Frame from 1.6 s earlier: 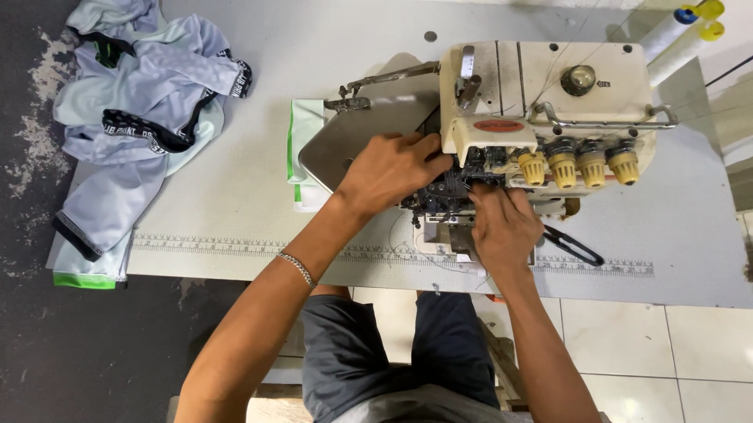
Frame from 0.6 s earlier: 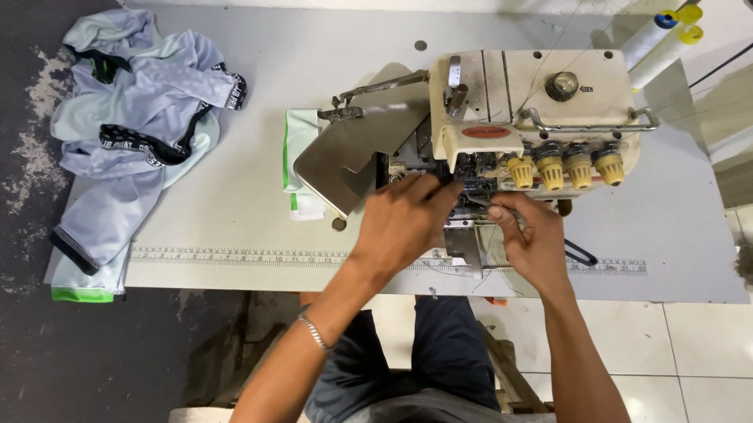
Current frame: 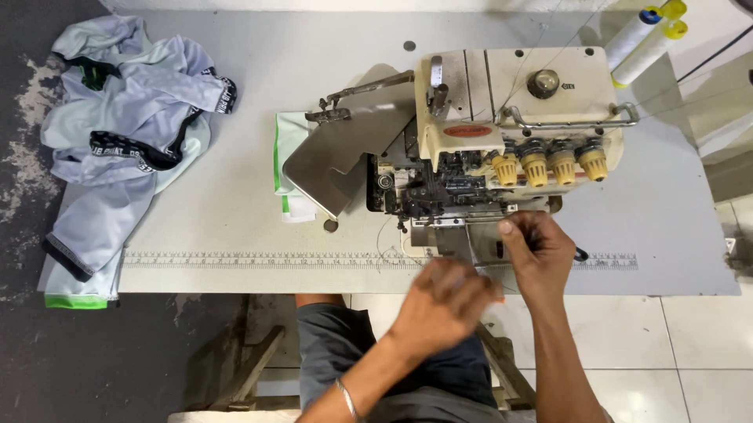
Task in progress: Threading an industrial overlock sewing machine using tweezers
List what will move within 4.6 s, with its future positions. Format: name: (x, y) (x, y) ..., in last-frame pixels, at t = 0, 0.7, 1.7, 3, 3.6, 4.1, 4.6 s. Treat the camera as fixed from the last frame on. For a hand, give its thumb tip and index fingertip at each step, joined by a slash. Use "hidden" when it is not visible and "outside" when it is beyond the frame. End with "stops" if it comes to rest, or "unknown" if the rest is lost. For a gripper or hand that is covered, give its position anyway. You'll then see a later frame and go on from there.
curved metal tweezers: hidden hidden hidden (609, 207) (645, 237) stops
black thread snips: (580, 254) (580, 254) (580, 254) (580, 254) (546, 261) (522, 259) (611, 254)
thin white sewing thread: (489, 229) (455, 189) (501, 285) (513, 279) (491, 255) (480, 238) (486, 263)
left hand: (491, 288)/(483, 291) (443, 368)/(438, 357) (463, 225)/(477, 215) (467, 225)/(458, 227) (463, 229)/(467, 225) (467, 227)/(469, 226) (468, 243)/(467, 237)
right hand: (504, 223)/(505, 222) (455, 193)/(454, 189) unknown

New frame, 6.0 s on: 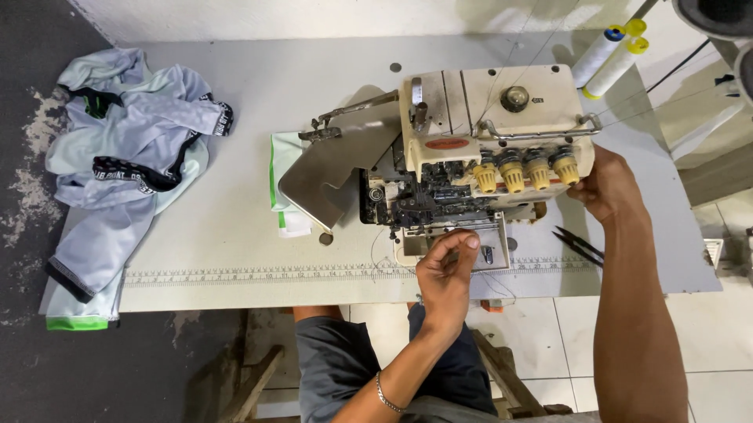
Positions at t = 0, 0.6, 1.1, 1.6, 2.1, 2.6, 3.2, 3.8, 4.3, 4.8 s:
curved metal tweezers: hidden hidden hidden hidden hidden (559, 241) (471, 241) (463, 241) (467, 237) (449, 206)
thin white sewing thread: (485, 270) (494, 272) (510, 279) (507, 285) (490, 274) (492, 272) (460, 223) (457, 223) (454, 213) (442, 196)
left hand: (475, 242)/(475, 237) (485, 246)/(485, 238) (504, 223)/(508, 222) (502, 228)/(512, 223) (470, 235)/(473, 231) (470, 250)/(474, 244) (455, 223)/(455, 214) (452, 225)/(451, 217) (442, 226)/(439, 209) (446, 235)/(458, 216)
right hand: (577, 158)/(586, 165) (582, 149)/(596, 155) (580, 149)/(593, 150) (578, 146)/(588, 147) (569, 144)/(569, 149) (561, 252)/(556, 243) (476, 257)/(475, 249) (471, 256)/(464, 251) (473, 250)/(465, 248) (459, 228)/(449, 231)

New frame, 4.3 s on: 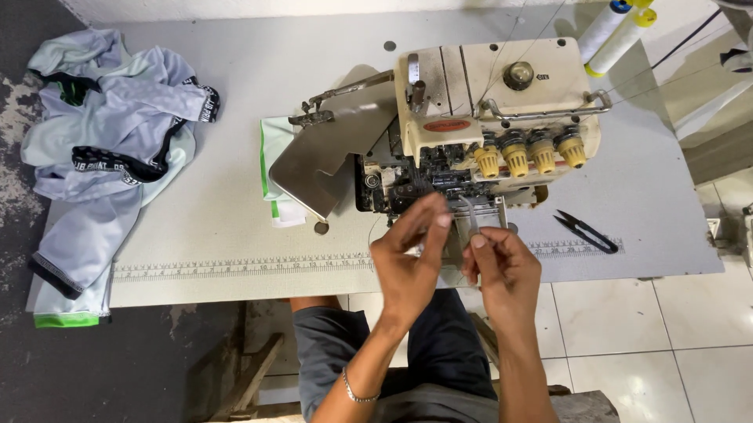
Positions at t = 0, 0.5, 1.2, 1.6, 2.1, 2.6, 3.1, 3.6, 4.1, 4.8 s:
curved metal tweezers: (474, 227) (453, 196) (451, 191) (451, 189) (453, 189) (455, 192) (483, 212) (569, 223) (611, 243) (470, 208)
thin white sewing thread: (456, 200) (444, 182) (440, 178) (442, 177) (444, 174) (445, 170) (467, 176) (535, 182) (521, 207) hidden
left hand: (446, 214)/(443, 196) (449, 224)/(462, 204) (452, 225)/(462, 206) (452, 223)/(462, 205) (451, 221)/(462, 206) (451, 219)/(462, 205) (418, 220)/(422, 210) (376, 201)/(375, 190) (458, 227)/(458, 221) (398, 307)/(398, 298)
right hand: (477, 238)/(469, 236) (462, 216)/(451, 219) (461, 214)/(451, 216) (463, 215)/(450, 215) (461, 212)/(450, 211) (462, 210)/(453, 207) (485, 224)/(477, 225) (570, 238)/(561, 240) (606, 252)/(593, 261) (460, 206)/(464, 193)

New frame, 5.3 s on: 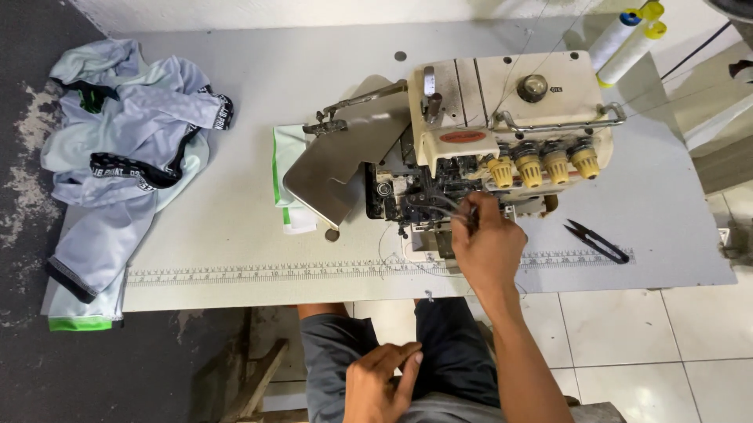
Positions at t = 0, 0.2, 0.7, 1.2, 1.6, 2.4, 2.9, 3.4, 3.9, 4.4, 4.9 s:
curved metal tweezers: (453, 210) (487, 231) (477, 244) (465, 261) (442, 254) (461, 247) (474, 193) (469, 191) (453, 195) (455, 196) (489, 213)
thin white sewing thread: hidden hidden (488, 264) (423, 240) (409, 240) (437, 240) (456, 187) (447, 182) (435, 181) (436, 179) (429, 187)
left hand: (418, 355)/(419, 344) (422, 319)/(424, 304) (467, 261)/(481, 247) (395, 233)/(402, 231) (402, 232)/(416, 235) (429, 226)/(443, 232) (392, 180)/(398, 168) (411, 179)/(416, 170) (415, 183)/(419, 176) (415, 174)/(416, 171) (397, 172)/(405, 174)
right hand: (463, 210)/(468, 207) (478, 238)/(472, 242) (481, 275)/(484, 291) (481, 282)/(484, 263) (468, 265)/(468, 258) (496, 253)/(482, 250) (497, 204)/(489, 201) (482, 200)/(477, 199) (458, 200)/(455, 199) (469, 208)/(460, 201) (496, 231)/(493, 224)

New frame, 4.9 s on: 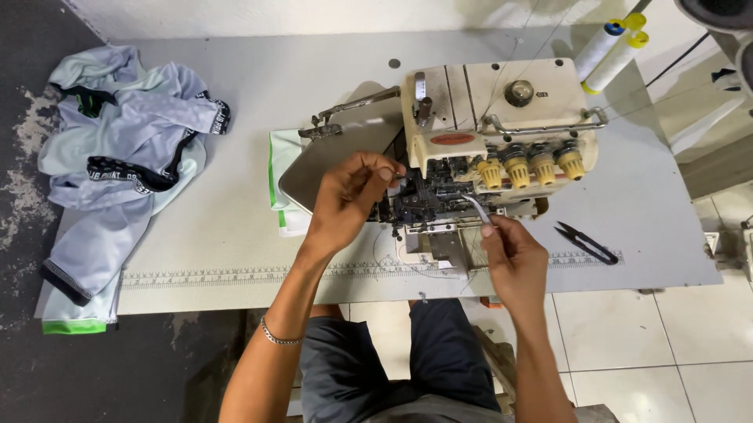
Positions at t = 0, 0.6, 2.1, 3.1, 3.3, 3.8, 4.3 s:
curved metal tweezers: (481, 213) (474, 204) (491, 211) hidden hidden (603, 199) (629, 210)
thin white sewing thread: (421, 186) (425, 188) (389, 155) (465, 281) (475, 291) (444, 291) (430, 288)
left hand: (391, 171)/(399, 173) (396, 177)/(400, 177) (345, 153)/(332, 151) (452, 265)/(440, 259) (449, 282)/(452, 275) (423, 335)/(431, 323) (423, 305)/(412, 293)
right hand: (488, 229)/(485, 223) (476, 213)/(474, 214) (476, 217)/(475, 217) (456, 349)/(456, 353) (512, 334)/(511, 328) (606, 214)/(609, 202) (444, 294)/(438, 284)

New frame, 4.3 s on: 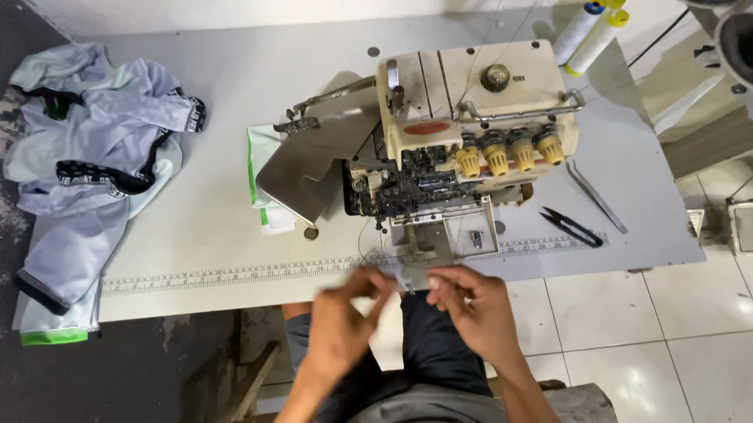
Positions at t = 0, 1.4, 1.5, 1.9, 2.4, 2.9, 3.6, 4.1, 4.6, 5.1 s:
black thread snips: (573, 228) (485, 226) (483, 228) (522, 230) (561, 232) stops
thin white sewing thread: (414, 281) (455, 246) (454, 248) (455, 250) (452, 251) (454, 250) (452, 255) (449, 245) (407, 235) (440, 236)
left hand: (407, 298)/(396, 287) (455, 264)/(448, 217) (455, 265)/(448, 217) (447, 265)/(442, 218) (422, 246)/(445, 225) (426, 248)/(447, 222) (438, 227)/(442, 228) (438, 238)/(443, 231) (397, 235)/(401, 231) (432, 233)/(422, 210)
right hand: (429, 286)/(423, 276) (455, 232)/(452, 225) (455, 232)/(449, 227) (514, 217)/(512, 209) (562, 136)/(546, 115) (560, 116)/(563, 138) (562, 131)/(572, 131) (604, 134)/(590, 127) (428, 190)/(420, 181) (488, 307)/(495, 250)

